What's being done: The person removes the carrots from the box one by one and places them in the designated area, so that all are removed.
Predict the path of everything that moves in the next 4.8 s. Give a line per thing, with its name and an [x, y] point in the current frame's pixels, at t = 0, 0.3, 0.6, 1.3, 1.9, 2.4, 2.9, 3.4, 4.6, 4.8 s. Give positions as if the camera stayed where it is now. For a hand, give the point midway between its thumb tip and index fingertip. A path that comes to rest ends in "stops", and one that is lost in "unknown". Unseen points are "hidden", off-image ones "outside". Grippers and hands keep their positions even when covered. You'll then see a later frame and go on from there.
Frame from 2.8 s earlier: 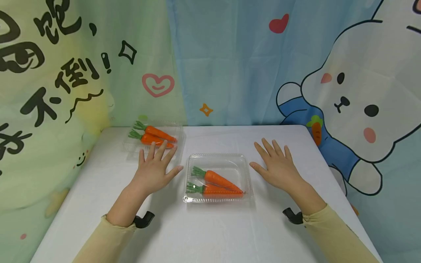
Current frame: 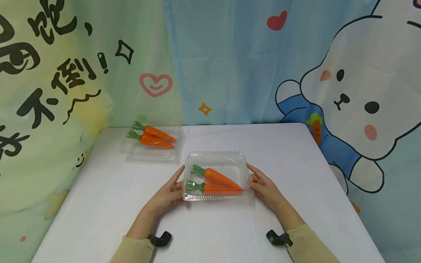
clear plastic clamshell box: [216, 177] [217, 176] [216, 176] [216, 176] [215, 176] [214, 175] [214, 175] [215, 173] [215, 166] [215, 164]
left hand: [191, 178] [192, 177] [189, 172] [190, 167] [189, 167] [188, 167] [188, 165] [189, 167] [193, 170] [193, 170]
right hand: [252, 173] [252, 173] [253, 174] [253, 175] [250, 175] [250, 174] [251, 173] [251, 158] [250, 137] [248, 133]

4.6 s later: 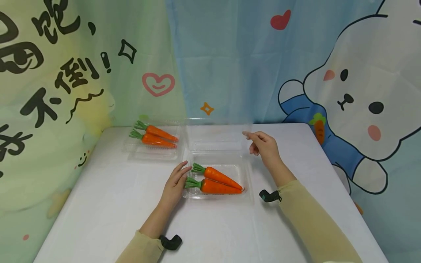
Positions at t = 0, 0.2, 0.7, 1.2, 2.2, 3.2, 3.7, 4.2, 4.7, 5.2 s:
orange carrot with green top: [214, 187] [214, 187] [214, 187] [214, 187] [214, 187] [214, 187] [214, 187] [214, 186] [214, 178] [225, 151]
right hand: [252, 137] [250, 133] [246, 135] [246, 141] [237, 137] [211, 177] [213, 182] [213, 182] [212, 172] [226, 142]

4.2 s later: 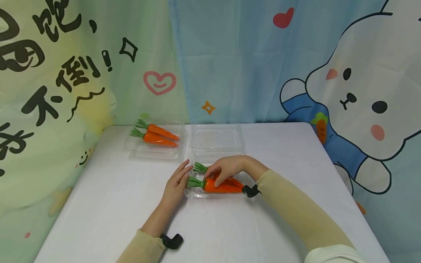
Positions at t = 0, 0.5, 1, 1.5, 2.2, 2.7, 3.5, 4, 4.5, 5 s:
orange carrot with green top: [216, 186] [215, 178] [226, 150] [244, 142] [264, 151] [266, 155] stops
right hand: [214, 182] [214, 171] [228, 141] [246, 131] [267, 139] [269, 145] [269, 145] [272, 142] [267, 133] [244, 136]

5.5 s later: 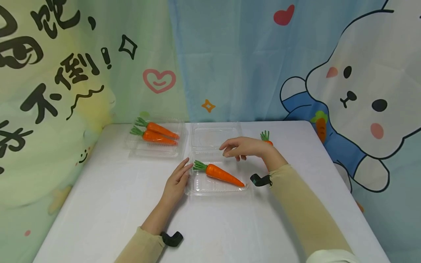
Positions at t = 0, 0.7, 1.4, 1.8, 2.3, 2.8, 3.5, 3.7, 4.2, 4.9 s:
orange carrot with green top: [220, 174] [220, 174] [220, 175] [220, 174] [220, 172] [218, 164] [245, 143] [258, 143] [278, 146] [280, 152]
right hand: [227, 153] [219, 166] [218, 170] [219, 170] [219, 167] [218, 158] [247, 136] [259, 135] [281, 137] [284, 143]

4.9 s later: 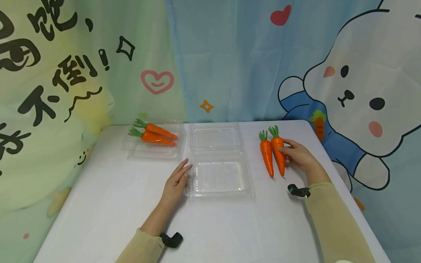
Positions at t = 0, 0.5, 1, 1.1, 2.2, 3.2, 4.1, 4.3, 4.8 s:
right hand: [282, 143] [282, 145] [282, 146] [281, 146] [268, 132] [245, 133] [248, 131] [249, 133] [253, 148]

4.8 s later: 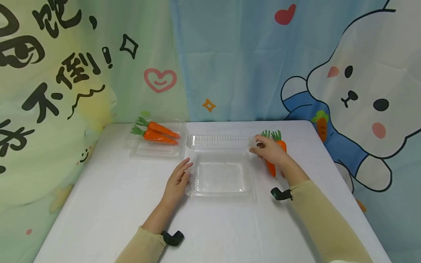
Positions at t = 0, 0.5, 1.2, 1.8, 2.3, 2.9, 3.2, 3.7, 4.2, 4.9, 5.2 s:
clear plastic clamshell box: [220, 166] [219, 171] [219, 171] [221, 158] [221, 142] [220, 134] [219, 132] stops
right hand: [255, 148] [255, 160] [253, 162] [254, 147] [252, 135] [250, 127] [250, 124] [248, 123] [249, 122] [250, 133] [248, 134]

